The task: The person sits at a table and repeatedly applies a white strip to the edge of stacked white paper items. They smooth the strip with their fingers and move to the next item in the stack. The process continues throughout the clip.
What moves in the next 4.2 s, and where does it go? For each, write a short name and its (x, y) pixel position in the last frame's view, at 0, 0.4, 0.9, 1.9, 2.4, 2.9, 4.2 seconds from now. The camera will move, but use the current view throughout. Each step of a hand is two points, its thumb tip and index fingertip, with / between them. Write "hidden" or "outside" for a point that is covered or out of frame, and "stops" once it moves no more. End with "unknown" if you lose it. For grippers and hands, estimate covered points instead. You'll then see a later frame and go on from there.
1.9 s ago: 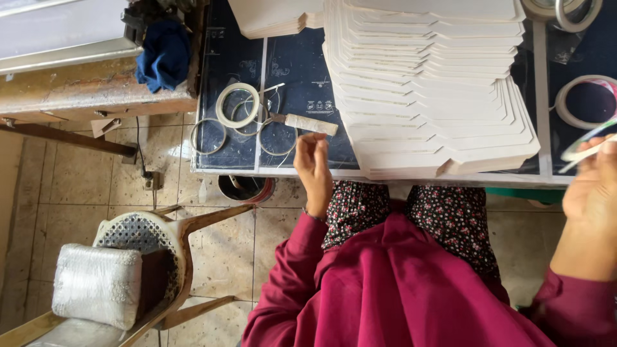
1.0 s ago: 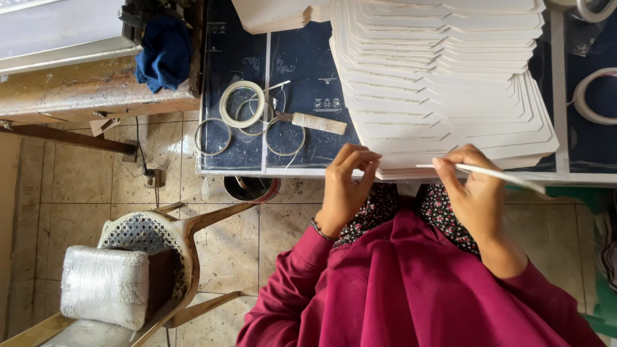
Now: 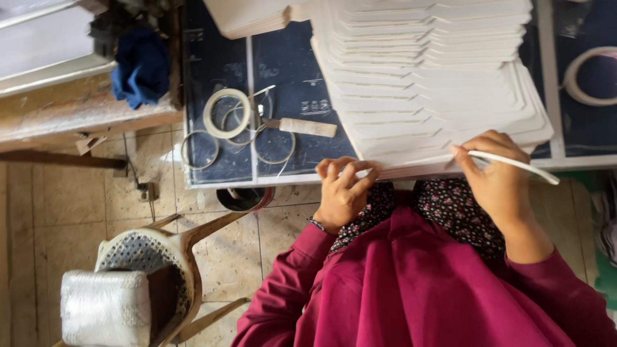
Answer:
thin white tape roll: (512, 165) (524, 162) (528, 182) (514, 172) (456, 178) (518, 181) (529, 196)
left hand: (359, 174)/(380, 171) (369, 173)/(385, 166) (421, 192)/(432, 172) (419, 123)/(423, 118) (380, 169)/(374, 166) (386, 169)/(385, 169) (431, 137)/(427, 136)
right hand: (455, 146)/(461, 155) (453, 149)/(470, 159) (488, 138)/(482, 155) (448, 144)/(447, 166) (397, 154)/(409, 170) (452, 152)/(479, 158) (496, 139)/(485, 159)

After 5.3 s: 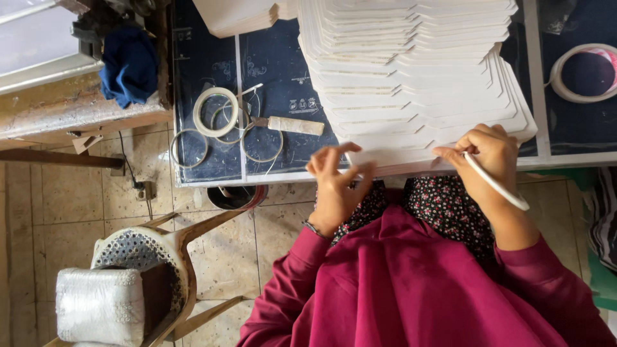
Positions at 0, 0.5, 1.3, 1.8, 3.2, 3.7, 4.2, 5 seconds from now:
thin white tape roll: (496, 181) (492, 175) (492, 180) (438, 182) (499, 184) (473, 180) (441, 180) (505, 183)
left hand: (373, 168)/(374, 167) (413, 192)/(412, 186) (402, 129)/(404, 124) (365, 166)/(357, 162) (424, 142)/(417, 139) (381, 121)/(382, 118) (364, 166)/(358, 162) (416, 189)/(420, 170)
right hand: (432, 150)/(461, 158) (460, 131)/(453, 144) (431, 143)/(431, 162) (385, 152)/(397, 164) (453, 139)/(447, 133) (414, 151)/(416, 169) (388, 150)/(401, 165) (470, 138)/(463, 149)

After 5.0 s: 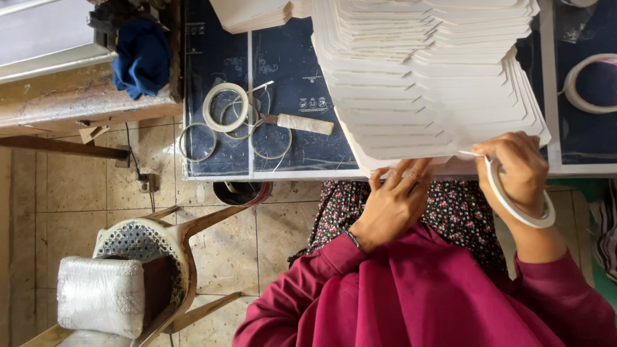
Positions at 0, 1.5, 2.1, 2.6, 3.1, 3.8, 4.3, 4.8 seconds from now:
thin white tape roll: (519, 191) (444, 184) (503, 188) (505, 180) (505, 211) (445, 185) (505, 187) (499, 181)
left hand: (427, 192)/(432, 174) (374, 167)/(367, 163) (423, 176)/(435, 162) (422, 171)/(422, 169) (432, 148)/(427, 145) (373, 167)/(367, 164) (403, 174)/(404, 164) (420, 190)/(415, 192)
right hand: (485, 144)/(477, 154) (393, 154)/(405, 168) (444, 156)/(468, 160) (459, 145)/(456, 149) (494, 164)/(480, 179) (393, 154)/(409, 167) (441, 155)/(471, 159) (465, 135)/(465, 150)

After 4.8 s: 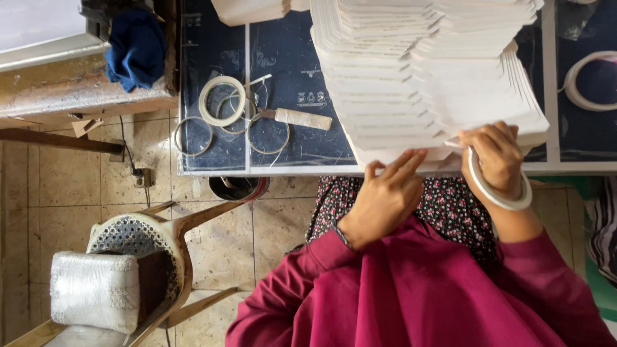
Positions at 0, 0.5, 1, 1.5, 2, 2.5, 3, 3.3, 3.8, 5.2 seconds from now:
thin white tape roll: (499, 178) (499, 192) (450, 181) (502, 180) (511, 183) (511, 181) (521, 196) (453, 182) (495, 182) (504, 207)
left hand: (420, 187)/(415, 189) (432, 142)/(424, 139) (360, 151)/(357, 147) (369, 163)/(365, 160) (427, 185)/(444, 170) (425, 141)/(423, 138) (432, 144)/(421, 140) (364, 150)/(361, 146) (371, 164)/(365, 163) (432, 143)/(426, 140)
right hand: (466, 132)/(465, 147) (466, 142)/(473, 158) (394, 154)/(400, 167) (446, 147)/(461, 158) (458, 153)/(472, 150) (456, 141)/(455, 140) (503, 141)/(487, 159) (397, 153)/(403, 167) (440, 149)/(453, 157) (491, 168)/(483, 180)

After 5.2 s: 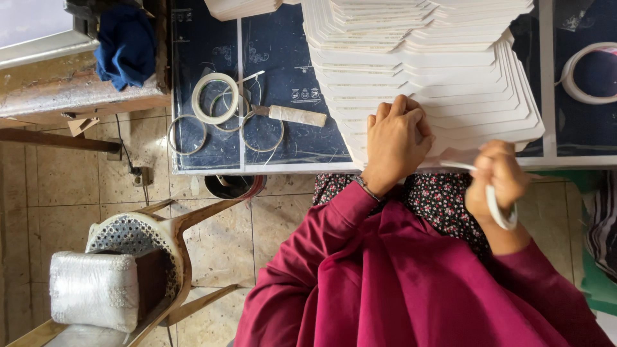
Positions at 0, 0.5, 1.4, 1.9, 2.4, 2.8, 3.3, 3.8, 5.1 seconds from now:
thin white tape roll: (501, 204) (445, 177) (504, 179) (511, 178) (506, 200) (443, 180) (505, 178) (512, 178) (446, 177)
left hand: (430, 139)/(423, 136) (359, 154)/(356, 150) (429, 174)/(441, 155) (423, 149)/(428, 139) (427, 143)/(419, 137) (355, 153)/(352, 151) (365, 162)/(360, 160) (427, 183)/(438, 165) (358, 153)/(356, 151)
right hand: (488, 165)/(480, 177) (387, 148)/(397, 164) (442, 154)/(465, 153) (450, 142)/(454, 137) (486, 145)/(473, 163) (387, 150)/(395, 164) (450, 144)/(466, 154) (455, 150)/(470, 146) (391, 150)/(394, 162)

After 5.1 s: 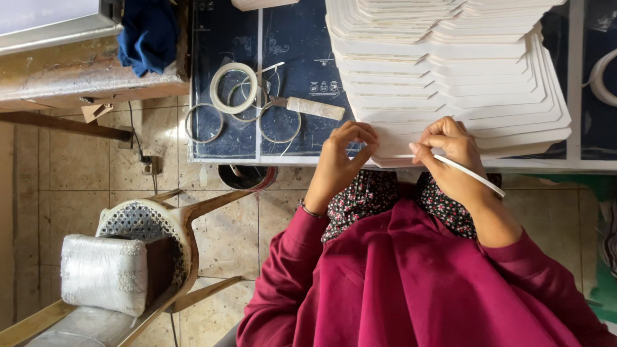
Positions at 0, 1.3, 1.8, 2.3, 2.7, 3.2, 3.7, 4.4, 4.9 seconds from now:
thin white tape roll: (469, 174) (524, 179) (530, 188) (487, 179) (456, 176) (518, 181) (517, 173) (530, 200) (457, 174)
left hand: (379, 147)/(377, 144) (428, 185)/(427, 182) (452, 137)/(444, 135) (389, 122)/(388, 115) (385, 154)/(379, 150) (407, 165)/(414, 154) (427, 181)/(423, 182) (451, 139)/(440, 135) (381, 151)/(378, 146)
right hand: (412, 145)/(414, 157) (490, 124)/(492, 147) (491, 135)/(496, 141) (428, 152)/(429, 161) (405, 143)/(418, 159) (455, 146)/(483, 156) (493, 124)/(482, 142) (524, 147)/(506, 160) (404, 142)/(414, 160)

